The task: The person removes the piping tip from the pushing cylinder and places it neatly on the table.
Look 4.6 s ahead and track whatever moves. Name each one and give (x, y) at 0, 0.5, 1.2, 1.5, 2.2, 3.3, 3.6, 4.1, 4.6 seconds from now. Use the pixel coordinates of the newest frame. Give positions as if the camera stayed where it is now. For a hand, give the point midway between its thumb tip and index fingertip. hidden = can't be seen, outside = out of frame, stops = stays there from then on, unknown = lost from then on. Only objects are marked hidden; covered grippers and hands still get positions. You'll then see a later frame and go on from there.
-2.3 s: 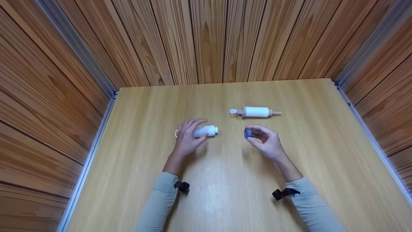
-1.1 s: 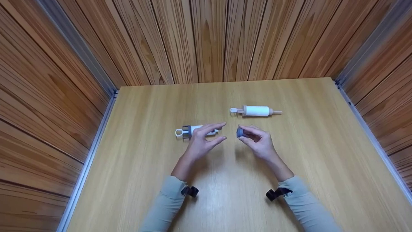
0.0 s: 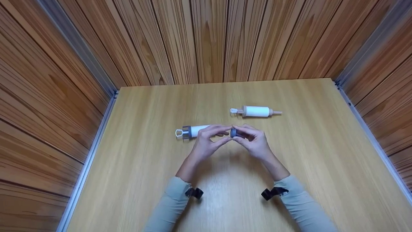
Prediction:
gray piping tip: (241, 134) (239, 135) (237, 135) (235, 134) (234, 135) (228, 135) stops

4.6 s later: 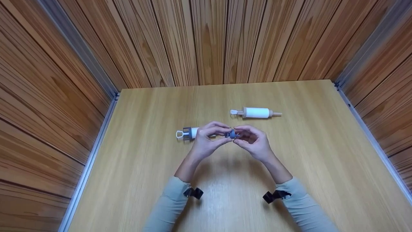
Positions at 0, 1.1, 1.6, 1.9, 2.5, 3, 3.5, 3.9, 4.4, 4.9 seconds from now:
gray screw collar ring: (232, 134) (235, 132) (235, 132) (240, 131) (251, 130) (262, 130) (271, 126) (273, 124) (273, 127) (272, 128)
gray piping tip: (230, 135) (229, 134) (230, 134) (231, 134) (233, 134) (241, 131) (248, 126) (249, 123) (250, 126) (247, 129)
left hand: (234, 135) (232, 134) (232, 135) (230, 136) (232, 135) (239, 131) (247, 127) (249, 124) (250, 126) (248, 130)
right hand: (239, 135) (239, 133) (240, 132) (244, 133) (256, 132) (266, 131) (275, 128) stops

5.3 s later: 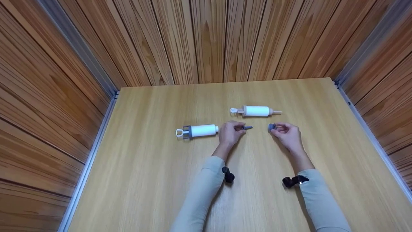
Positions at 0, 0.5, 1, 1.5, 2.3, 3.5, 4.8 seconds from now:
left hand: (248, 127) (247, 128) (247, 127) (254, 121) (260, 112) (252, 114) (248, 111)
right hand: (276, 128) (276, 128) (276, 128) (276, 128) (278, 127) (277, 116) (277, 113)

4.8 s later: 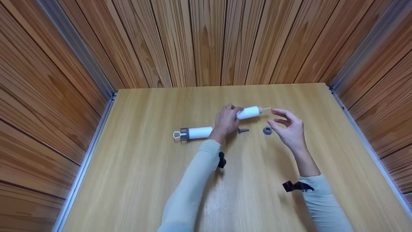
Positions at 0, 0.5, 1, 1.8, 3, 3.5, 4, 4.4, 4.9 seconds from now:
white piping syringe with pink fittings: (246, 113) (243, 111) (237, 111) (233, 120) (225, 131) (223, 133) (223, 136) stops
left hand: (245, 114) (242, 112) (236, 113) (231, 122) (221, 133) (219, 136) (219, 138) (220, 139) (227, 140)
right hand: (274, 116) (273, 114) (274, 115) (268, 118) (256, 131) (251, 134) (246, 138) stops

